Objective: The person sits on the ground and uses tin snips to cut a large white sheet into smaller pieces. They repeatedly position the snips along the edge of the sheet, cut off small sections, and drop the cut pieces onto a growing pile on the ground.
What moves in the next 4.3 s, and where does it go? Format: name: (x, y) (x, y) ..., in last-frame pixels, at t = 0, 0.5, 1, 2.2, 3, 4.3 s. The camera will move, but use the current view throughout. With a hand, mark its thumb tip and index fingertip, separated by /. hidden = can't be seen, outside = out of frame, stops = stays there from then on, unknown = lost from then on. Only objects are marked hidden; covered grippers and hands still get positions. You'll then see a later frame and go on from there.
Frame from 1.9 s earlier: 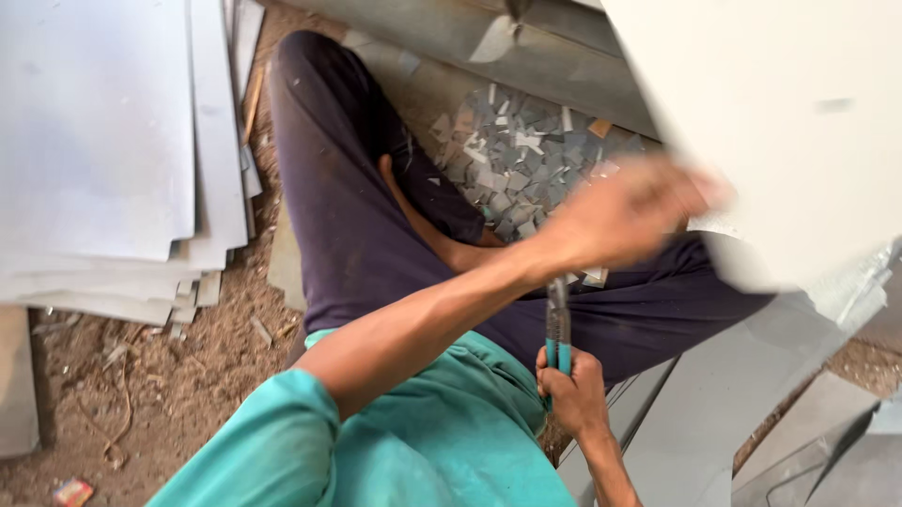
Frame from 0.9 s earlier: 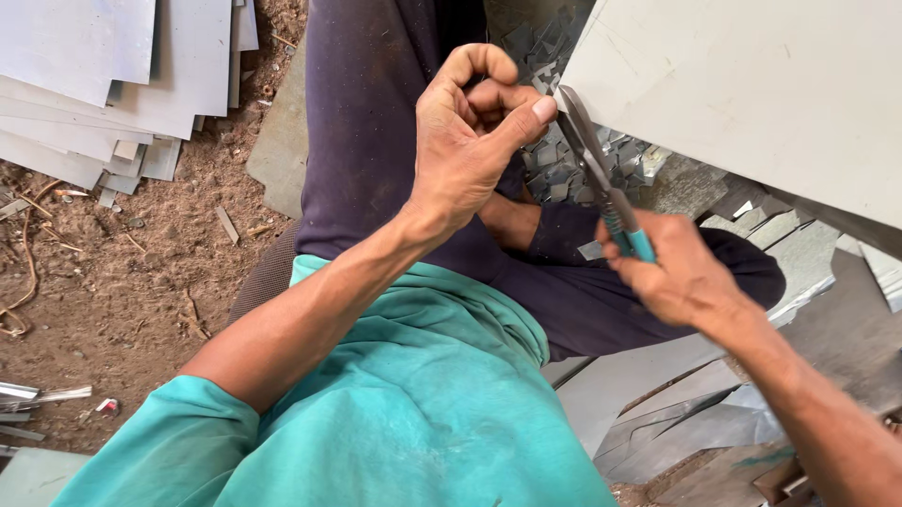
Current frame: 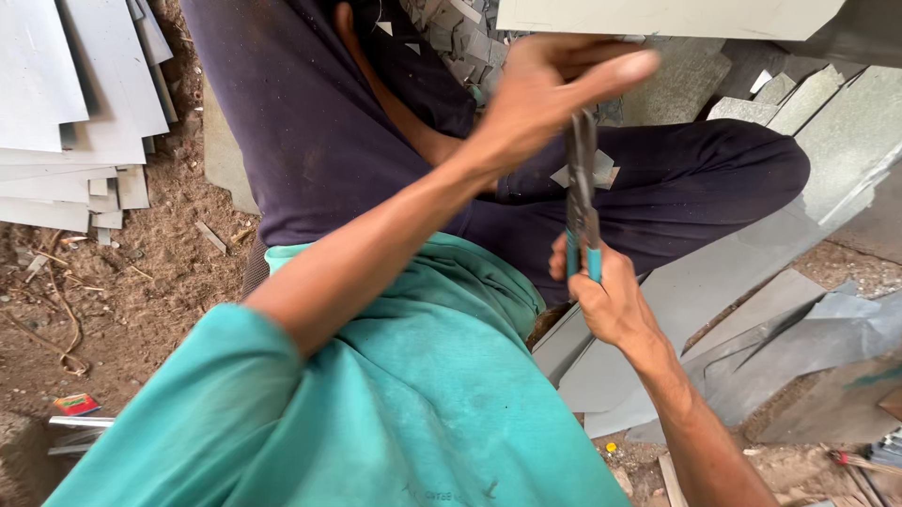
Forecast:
tin snips with teal handles: (582, 190) (580, 142) (585, 163) (571, 231) (529, 121) (616, 189)
white metal sheet: (669, 17) (672, 48) hidden hidden (608, 20) outside
left hand: (634, 61)/(629, 55) (512, 49)/(524, 46) unknown
right hand: (581, 281)/(561, 260) (587, 228)/(573, 210) (612, 240)/(600, 235) (573, 301)/(551, 266) (532, 203)/(530, 205) (582, 232)/(575, 229)

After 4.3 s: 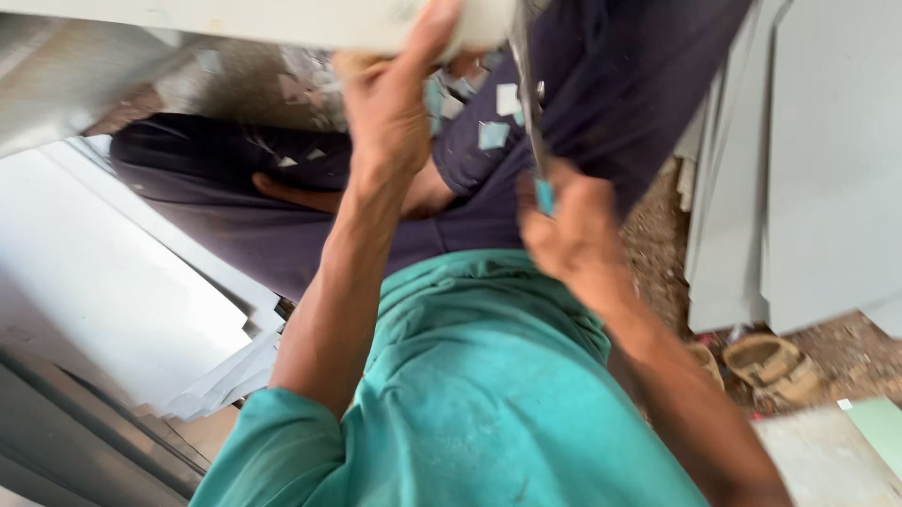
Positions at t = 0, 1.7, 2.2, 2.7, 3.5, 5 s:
tin snips with teal handles: (531, 120) (527, 196) (520, 138) (434, 170) (394, 173) (501, 159)
white metal sheet: (296, 20) (836, 58) stops
left hand: (443, 21)/(459, 26) (729, 151)/(843, 63) (39, 7)/(17, 21) unknown
right hand: (525, 189)/(527, 188) (550, 222)/(558, 208) (551, 209)/(550, 195) (481, 250)/(470, 239) (431, 235)/(419, 209) (531, 230)/(520, 234)

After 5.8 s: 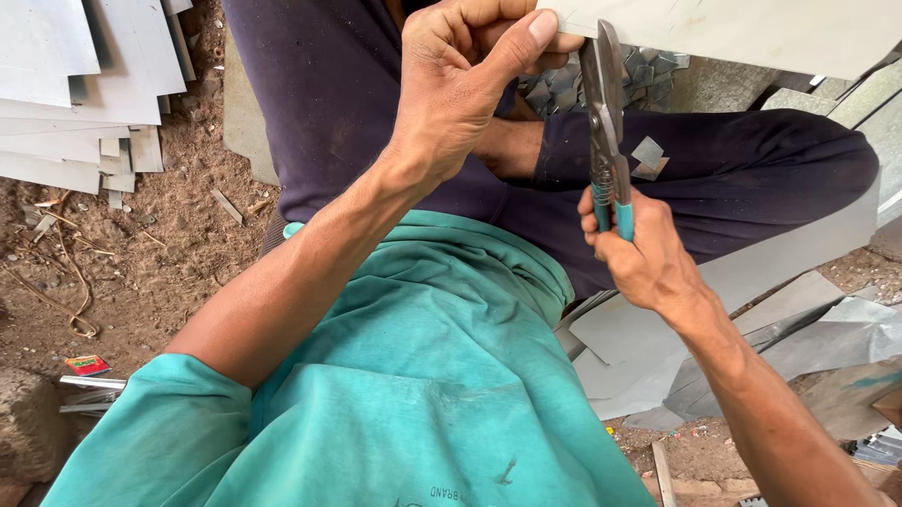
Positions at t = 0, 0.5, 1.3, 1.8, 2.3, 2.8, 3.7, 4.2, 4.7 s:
tin snips with teal handles: (607, 134) (628, 161) (674, 183) (611, 194) (573, 85) (577, 110) (637, 162) (630, 168) (637, 199)
white metal sheet: (726, 31) (676, 42) outside outside outside outside outside outside (668, 19)
left hand: (534, 33)/(550, 19) outside (730, 83)/(719, 112) (539, 1)/(531, 16) (516, 14)/(504, 14) (500, 6)/outside (726, 87)/(710, 98) (699, 59)/(682, 46) (713, 114)/(691, 82)
right hand: (609, 239)/(587, 216) (628, 250)/(611, 228) (613, 262)/(601, 243) (599, 281)/(576, 232) (581, 215)/(550, 152) (598, 215)/(592, 209) (562, 228)/(564, 191) (609, 249)/(605, 246) (580, 263)/(572, 256)

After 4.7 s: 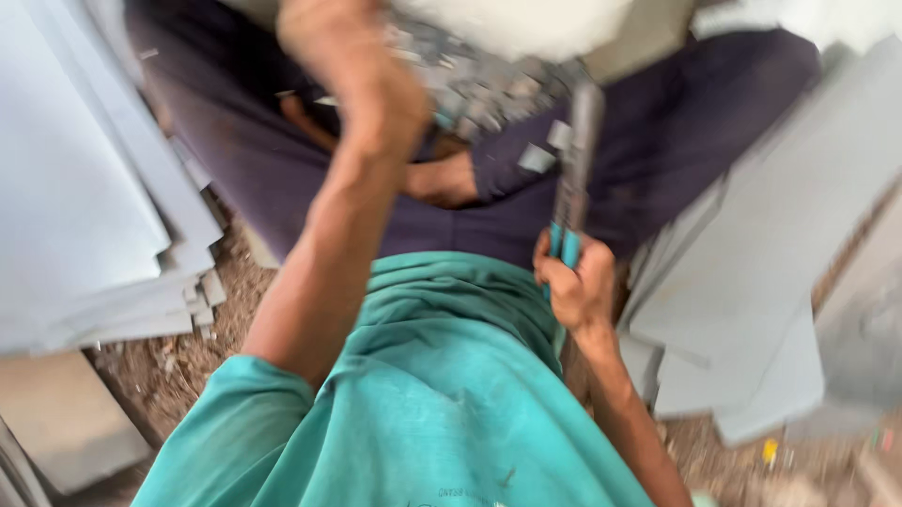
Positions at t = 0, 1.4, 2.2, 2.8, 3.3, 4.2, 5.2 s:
tin snips with teal handles: (574, 176) (487, 165) (482, 145) (518, 167) (455, 102) (458, 104) (518, 125)
white metal sheet: (514, 23) (756, 223) stops
white metal sheet: hidden hidden hidden outside outside hidden (343, 31)
left hand: (550, 78)/(529, 62) (500, 142)/(531, 147) (495, 125)/(498, 135) outside (316, 4)/outside unknown
right hand: (546, 256)/(539, 252) (551, 232)/(534, 239) (532, 225)/(512, 234) (477, 258)/(460, 238) (461, 214)/(444, 182) (482, 196)/(482, 193) (488, 205)/(488, 198)

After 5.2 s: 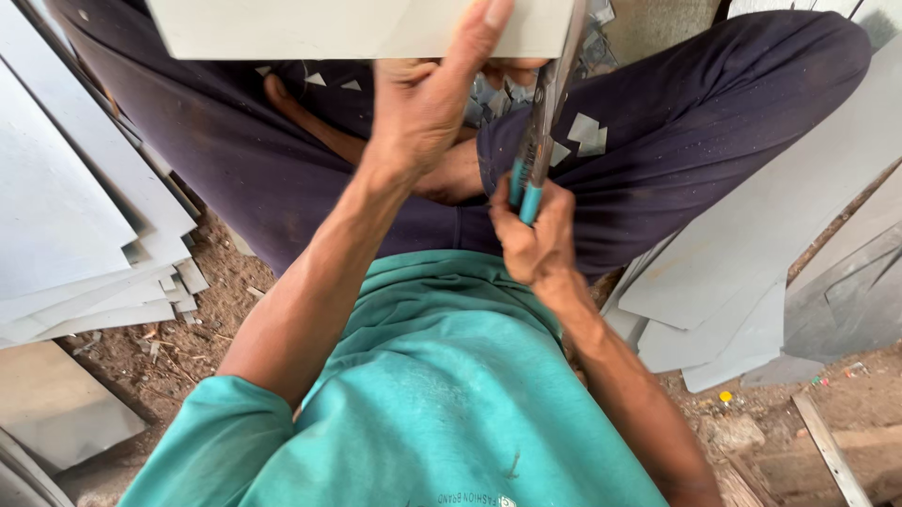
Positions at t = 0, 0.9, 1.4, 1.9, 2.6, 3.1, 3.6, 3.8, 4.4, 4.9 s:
tin snips with teal handles: (544, 120) (565, 122) (581, 110) (492, 153) (480, 63) (560, 173) (498, 175) (439, 142) (459, 137) (481, 148)
white metal sheet: (359, 28) outside (367, 15) outside outside outside outside outside outside (655, 24)
left hand: (481, 9)/(508, 12) (546, 22)/(554, 10) (574, 20)/(594, 13) (268, 57)/(259, 48) (331, 71)/outside (401, 64)/(383, 45) (259, 25)/(266, 14) (313, 58)/(312, 38) (307, 32)/outside (691, 236)/(684, 185)
right hand: (510, 208)/(508, 198) (515, 230)/(498, 185) (530, 211)/(517, 197) (533, 259)/(495, 206) (547, 161)/(542, 154) (567, 273)/(545, 241) (519, 263)/(498, 225) (469, 247)/(447, 207) (504, 220)/(505, 215) (492, 246)/(492, 248)

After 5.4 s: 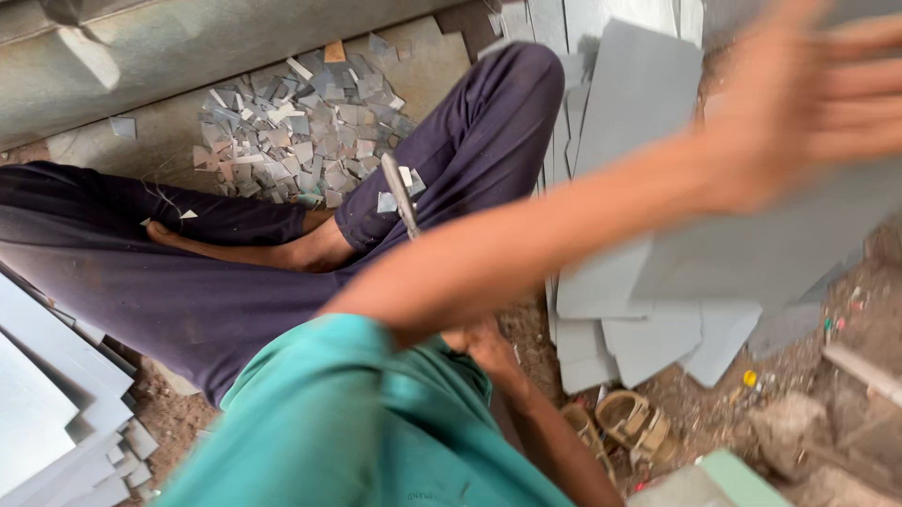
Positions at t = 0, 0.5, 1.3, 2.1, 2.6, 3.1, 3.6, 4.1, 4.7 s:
tin snips with teal handles: (406, 211) (422, 226) (286, 234) (375, 192) (377, 197) (351, 188) (391, 240) (515, 200) (401, 186)
white metal sheet: outside outside (114, 149) (176, 188) (198, 194) (155, 203) (179, 205) (184, 179) (221, 154)
left hand: (856, 82)/outside (93, 89)/(57, 98) (151, 218)/(150, 200) (260, 158)/(288, 169) (300, 160)/(307, 141) (192, 148)/(213, 159) (265, 161)/(267, 164) (268, 194)/(274, 173) (334, 121)/(351, 112)
right hand: (429, 304)/(428, 305) (446, 301)/(439, 294) (324, 308)/(314, 289) (387, 288)/(375, 253) (386, 284)/(368, 245) (388, 222)/(394, 214) (431, 288)/(432, 283) (458, 270)/(450, 251) (393, 270)/(377, 256)

